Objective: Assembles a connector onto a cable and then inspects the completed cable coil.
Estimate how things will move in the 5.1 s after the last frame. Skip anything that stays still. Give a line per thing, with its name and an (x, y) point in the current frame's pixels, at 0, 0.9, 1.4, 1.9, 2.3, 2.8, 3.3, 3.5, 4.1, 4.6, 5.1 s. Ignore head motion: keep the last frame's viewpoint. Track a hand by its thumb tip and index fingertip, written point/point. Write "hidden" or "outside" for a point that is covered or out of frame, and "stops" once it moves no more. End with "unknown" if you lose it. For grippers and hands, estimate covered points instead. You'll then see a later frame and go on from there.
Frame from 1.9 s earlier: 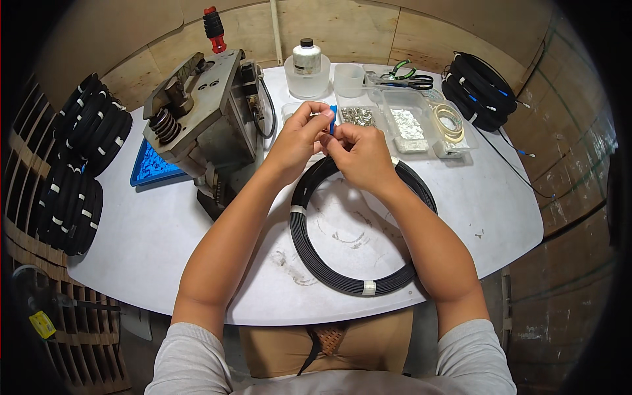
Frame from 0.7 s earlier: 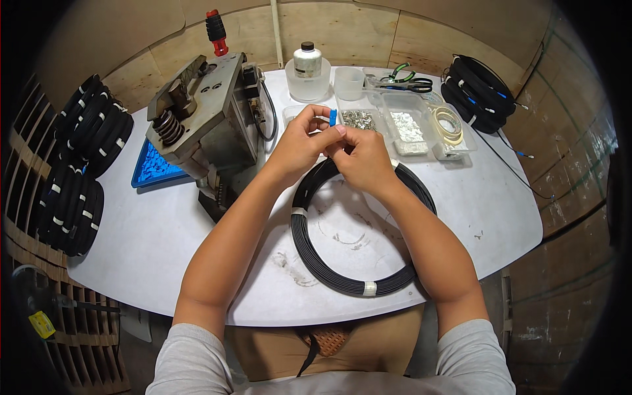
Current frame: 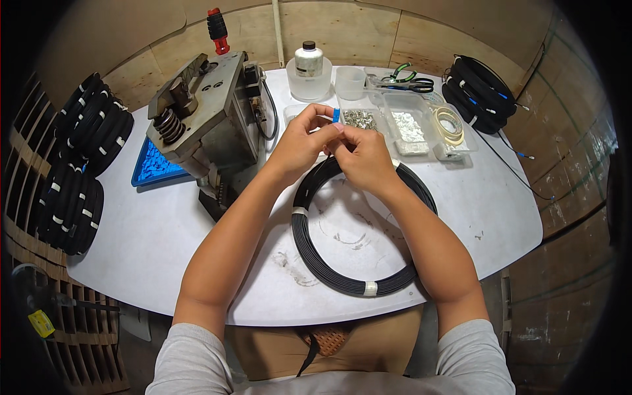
small blue connector: (336, 117) (334, 118) (335, 115) (334, 114) (336, 113) (336, 114) (336, 114) (327, 114) (319, 121) stops
left hand: (339, 125)/(336, 119) (325, 116)/(340, 120) (333, 120)/(342, 121) (332, 117)/(338, 118) (336, 117)/(341, 117) (334, 114)/(334, 116) (340, 119)/(334, 117) (331, 122)/(329, 122) (316, 123)/(321, 124) stops

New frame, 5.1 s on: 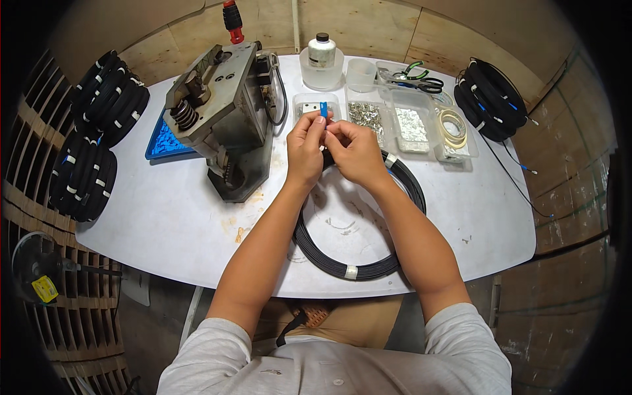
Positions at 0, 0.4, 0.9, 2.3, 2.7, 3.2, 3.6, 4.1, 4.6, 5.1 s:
left hand: (319, 116)/(328, 113) (324, 118)/(326, 114) (324, 118)/(328, 115) (317, 139)/(311, 130) (324, 102)/(326, 99) (323, 93)/(330, 90) (323, 94)/(330, 90) (327, 97)/(333, 93) (331, 97)/(337, 97) (337, 117)/(340, 97)

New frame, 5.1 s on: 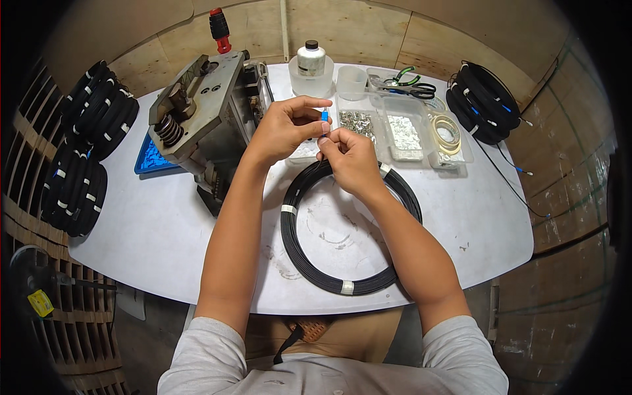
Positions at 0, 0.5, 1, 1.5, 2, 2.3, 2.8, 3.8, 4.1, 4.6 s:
left hand: (327, 128)/(329, 107) (325, 123)/(327, 109) (321, 120)/(324, 121) (323, 125)/(324, 126) (328, 125)/(323, 123) stops

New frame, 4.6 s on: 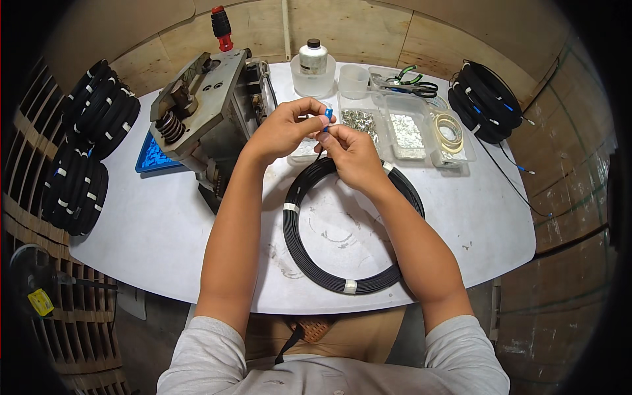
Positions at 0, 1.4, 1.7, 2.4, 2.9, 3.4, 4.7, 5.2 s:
small blue connector: (328, 117) (327, 114) (327, 114) (328, 115) (329, 116) (333, 118) (373, 167) (369, 148)
left hand: (326, 119)/(329, 119) (328, 119)/(328, 124) (332, 122)/(326, 120) (332, 123)/(327, 119) (331, 123)/(328, 118) (333, 117)/(333, 107) (317, 184)/(306, 170) (307, 177)/(299, 163)
right hand: (320, 135)/(315, 140) (316, 144)/(323, 149) (318, 140)/(318, 142) (320, 140)/(321, 143) (320, 140)/(322, 144) (321, 139)/(325, 140) (398, 181)/(410, 171) (411, 191)/(420, 180)

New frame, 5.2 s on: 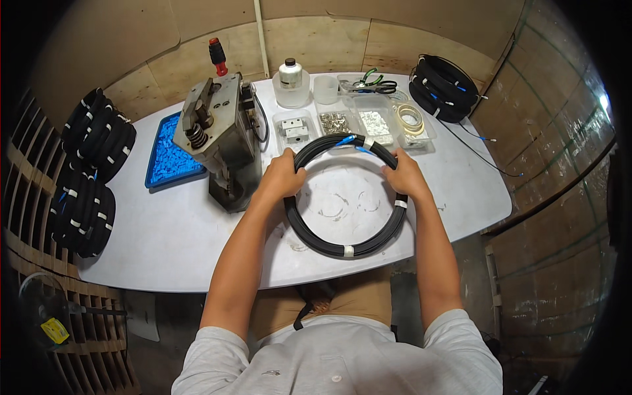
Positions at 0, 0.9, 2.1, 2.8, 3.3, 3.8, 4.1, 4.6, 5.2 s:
black cable coil with white tape: (346, 196) (346, 140) (346, 144) (350, 145) (342, 144) (337, 142) stops
small blue connector: (347, 140) (378, 107) hidden hidden (347, 112) (328, 107) (335, 111) (340, 111) hidden
left hand: (300, 170)/(292, 160) (327, 109)/(320, 105) (343, 110)/(337, 102) (352, 112)/(341, 105) (309, 121)/(300, 118) (331, 119)/(319, 99) (329, 119)/(317, 102) (328, 117)/(315, 108) (320, 114)/(312, 106)
right hand: (386, 170)/(393, 161) (387, 124)/(389, 110) (375, 118)/(376, 107) (384, 129)/(384, 104) (381, 137)/(386, 121) (369, 124)/(379, 108) (368, 123)/(377, 107) (368, 128)/(375, 107) (368, 119)/(378, 105)

